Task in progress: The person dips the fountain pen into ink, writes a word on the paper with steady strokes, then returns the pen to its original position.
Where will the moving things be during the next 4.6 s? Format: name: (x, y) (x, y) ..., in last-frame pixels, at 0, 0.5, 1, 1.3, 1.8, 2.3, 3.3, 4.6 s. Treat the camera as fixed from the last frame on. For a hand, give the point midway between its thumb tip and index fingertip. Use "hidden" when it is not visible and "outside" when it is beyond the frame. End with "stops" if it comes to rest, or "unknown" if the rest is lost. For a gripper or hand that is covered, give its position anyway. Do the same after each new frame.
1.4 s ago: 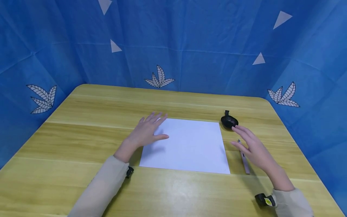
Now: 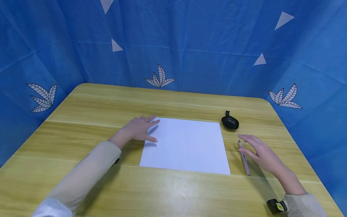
pale pink fountain pen: (244, 157) (244, 157) (244, 157) (244, 157) (244, 157) (243, 158) (240, 159) (253, 143)
right hand: (239, 142) (242, 145) (243, 148) (243, 149) (241, 153) (242, 155) (240, 155) (244, 140)

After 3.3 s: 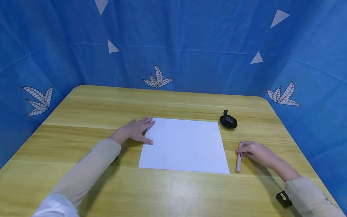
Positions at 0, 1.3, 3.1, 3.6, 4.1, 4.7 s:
pale pink fountain pen: (239, 157) (251, 141) (250, 126) (246, 125) (244, 124) (243, 124)
right hand: (239, 154) (243, 139) (243, 122) (239, 122) (237, 122) (237, 123)

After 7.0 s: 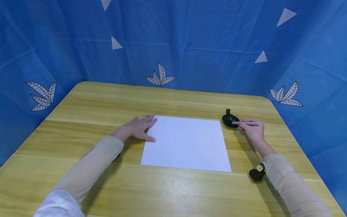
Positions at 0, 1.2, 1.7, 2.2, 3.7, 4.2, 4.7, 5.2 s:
pale pink fountain pen: (245, 123) (252, 123) (250, 123) (250, 122) (244, 125) (237, 126) (227, 128) (219, 130)
right hand: (239, 122) (243, 121) (242, 122) (242, 119) (231, 119) (223, 122) (214, 125) (206, 128)

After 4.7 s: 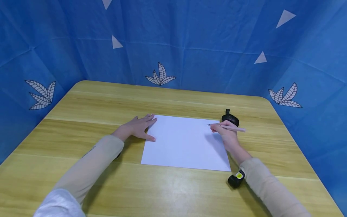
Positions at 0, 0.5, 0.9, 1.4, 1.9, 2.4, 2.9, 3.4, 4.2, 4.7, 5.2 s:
pale pink fountain pen: (227, 128) (219, 130) (212, 130) (205, 129) (200, 128) (198, 128) stops
right hand: (214, 125) (206, 127) (199, 128) (194, 128) (190, 129) (188, 129) stops

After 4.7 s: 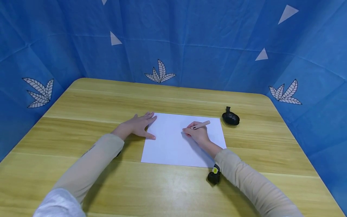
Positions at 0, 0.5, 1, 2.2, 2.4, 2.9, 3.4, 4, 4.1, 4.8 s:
pale pink fountain pen: (196, 127) (197, 127) (197, 126) (198, 126) (199, 126) (199, 126) (199, 125) (207, 123) (212, 122) (241, 118)
right hand: (186, 129) (187, 129) (188, 129) (189, 129) (189, 128) (189, 128) (188, 127) (195, 123) (199, 121) (231, 113)

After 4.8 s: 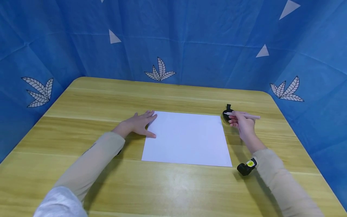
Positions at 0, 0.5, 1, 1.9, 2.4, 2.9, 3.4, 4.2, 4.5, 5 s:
right hand: (232, 111) (239, 115) (240, 116) (239, 116) stops

